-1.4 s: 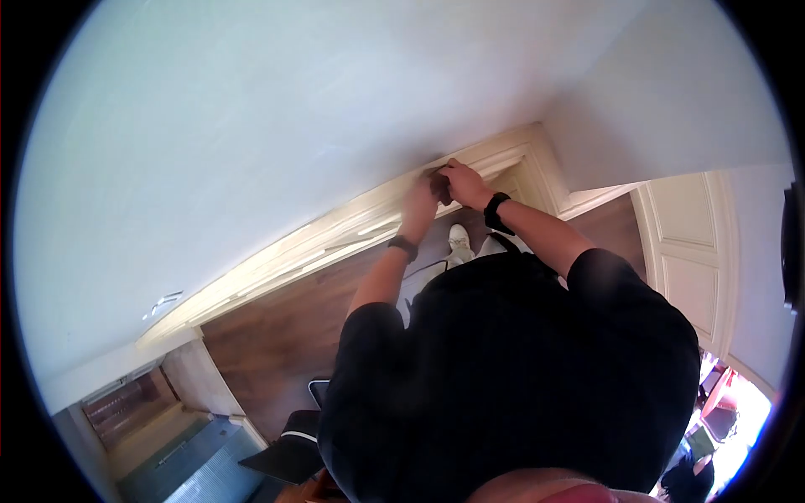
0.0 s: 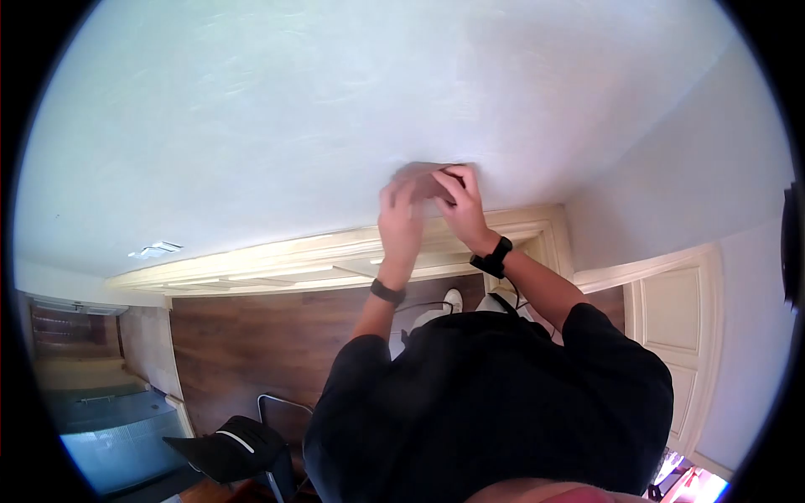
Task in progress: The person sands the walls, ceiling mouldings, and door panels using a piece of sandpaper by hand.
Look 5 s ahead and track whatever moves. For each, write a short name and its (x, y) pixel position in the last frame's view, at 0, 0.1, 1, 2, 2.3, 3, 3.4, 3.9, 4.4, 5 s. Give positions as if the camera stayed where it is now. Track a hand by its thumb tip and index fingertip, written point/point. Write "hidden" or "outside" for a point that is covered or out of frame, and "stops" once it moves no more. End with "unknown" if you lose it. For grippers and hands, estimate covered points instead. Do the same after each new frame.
brown folded sanding cloth: (428, 181) (409, 172) (413, 157) (474, 72) (507, 42) (599, 122) (600, 135) (524, 217) (487, 225) (487, 226)
left hand: (416, 198)/(413, 180) (393, 192)/(388, 170) (396, 180)/(387, 156) (451, 99)/(450, 58) (479, 67)/(485, 22) (585, 131)/(600, 106) (583, 141)/(597, 121) (516, 226)/(517, 212) (484, 232)/(478, 224) (484, 233)/(479, 227)
right hand: (439, 195)/(435, 172) (421, 188)/(415, 164) (421, 174)/(410, 147) (483, 97)/(490, 54) (512, 72)/(528, 27) (589, 134)/(608, 114) (594, 146)/(611, 125) (528, 229)/(532, 209) (496, 233)/(494, 216) (495, 232)/(491, 217)

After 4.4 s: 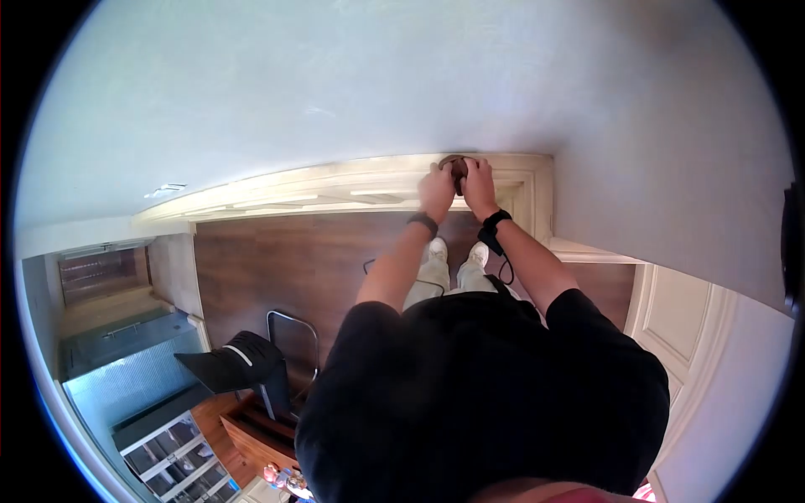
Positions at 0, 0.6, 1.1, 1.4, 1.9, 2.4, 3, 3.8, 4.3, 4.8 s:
brown folded sanding cloth: (457, 170) (457, 170) (396, 169) (343, 173) (338, 180) (344, 180) (313, 178) (205, 195) (175, 168) (152, 179)
left hand: (453, 177)/(449, 167) (451, 178)/(447, 170) (390, 180)/(391, 171) (340, 186)/(341, 175) (339, 189)/(339, 178) (343, 191)/(341, 183) (312, 188)/(311, 176) (214, 202)/(209, 190) (176, 173)/(163, 164) (160, 186)/(146, 178)
right hand: (465, 180)/(463, 160) (465, 178)/(463, 161) (400, 177)/(400, 158) (346, 182)/(346, 164) (339, 189)/(340, 172) (346, 190)/(349, 176) (316, 186)/(318, 173) (197, 209)/(194, 196) (187, 172)/(173, 160) (161, 182)/(145, 178)

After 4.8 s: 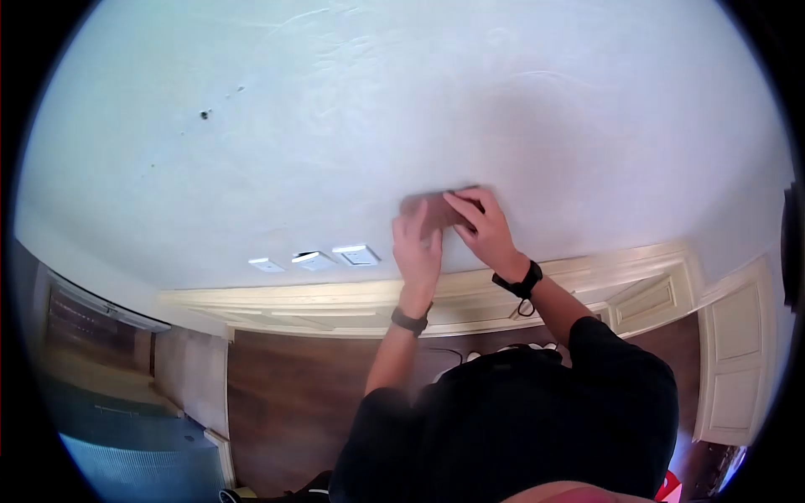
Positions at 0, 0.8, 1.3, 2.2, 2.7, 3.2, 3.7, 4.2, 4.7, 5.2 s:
brown folded sanding cloth: (440, 209) (479, 181) (562, 127) (402, 97) (392, 198) (440, 268) (486, 284) (469, 288) (508, 281) (555, 274)
left hand: (431, 230)/(423, 201) (465, 193)/(468, 164) (545, 138)/(556, 104) (390, 115)/(379, 78) (397, 210)/(378, 189) (438, 277)/(429, 263) (482, 291)/(477, 279) (466, 294)/(460, 282) (504, 287)/(500, 278) (550, 282)/(545, 271)
right hand: (459, 220)/(448, 197) (494, 196)/(493, 167) (566, 145)/(579, 116) (428, 113)/(416, 72) (412, 208)/(391, 184) (449, 278)/(441, 259) (494, 290)/(491, 274) (478, 293)/(474, 278) (517, 289)/(514, 273) (561, 282)/(560, 266)

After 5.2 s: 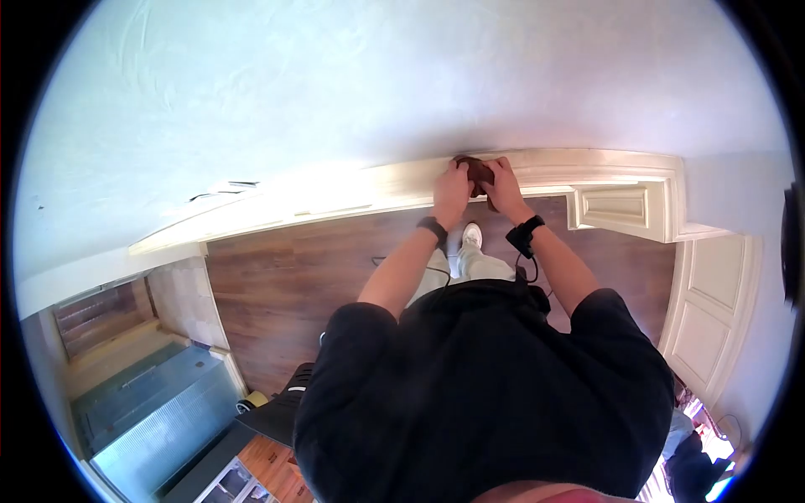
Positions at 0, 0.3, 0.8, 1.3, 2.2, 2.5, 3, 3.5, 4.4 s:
brown folded sanding cloth: (477, 172) (432, 179) (461, 178) (443, 177) (276, 207) (274, 208) (289, 205) (271, 206) (219, 219)
left hand: (469, 182)/(464, 168) (430, 189)/(424, 175) (453, 186)/(450, 170) (438, 187)/(434, 173) (277, 215)/(273, 201) (273, 216)/(270, 204) (287, 214)/(284, 203) (268, 215)/(268, 204) (219, 225)/(217, 218)
right hand: (485, 183)/(484, 163) (445, 188)/(441, 167) (472, 188)/(469, 167) (454, 186)/(449, 169) (281, 215)/(278, 200) (282, 214)/(276, 200) (294, 213)/(289, 198) (278, 212)/(273, 199) (221, 225)/(219, 214)

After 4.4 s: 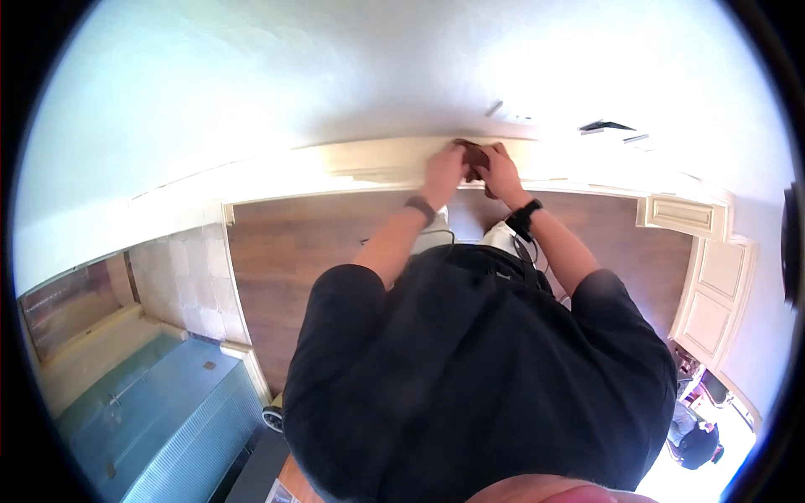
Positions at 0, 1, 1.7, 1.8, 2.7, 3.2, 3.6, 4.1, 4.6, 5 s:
brown folded sanding cloth: (474, 157) (578, 92) outside outside outside (515, 46) (595, 36) outside (572, 42) outside
left hand: (465, 166)/(462, 155) (551, 105)/(577, 80) (466, 13)/outside (534, 12)/outside (482, 23)/outside (484, 63)/(499, 29) (553, 42)/(591, 13) (519, 12)/outside (552, 54)/(568, 27) outside
right hand: (480, 167)/(479, 149) (583, 110)/(603, 88) (545, 36)/outside (597, 44)/outside (542, 42)/outside (524, 74)/(545, 36) (591, 66)/(630, 28) (567, 30)/outside (559, 68)/(602, 38) (584, 7)/outside

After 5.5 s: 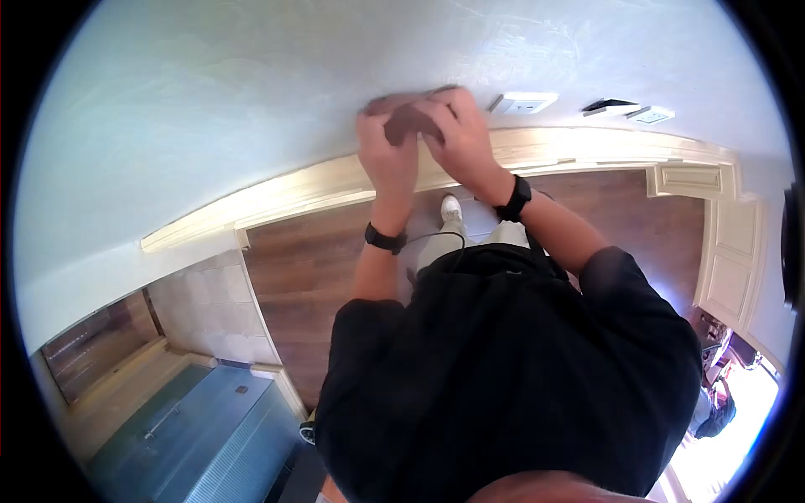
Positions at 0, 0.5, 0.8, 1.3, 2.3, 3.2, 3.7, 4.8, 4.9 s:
brown folded sanding cloth: (407, 118) (486, 144) (512, 139) (461, 148) (460, 149) (319, 183) (262, 200) (334, 179) (322, 182)
left hand: (406, 124)/(391, 110) (484, 155)/(477, 138) (509, 147)/(504, 137) (463, 156)/(459, 144) (455, 157)/(454, 142) (316, 194)/(314, 182) (261, 210)/(257, 197) (330, 188)/(327, 183) (317, 192)/(316, 185)
right hand: (425, 123)/(418, 104) (493, 155)/(492, 136) (517, 147)/(518, 133) (471, 157)/(467, 143) (470, 154)/(466, 137) (324, 190)/(320, 174) (272, 205)/(265, 190) (340, 185)/(335, 168) (328, 188)/(323, 172)

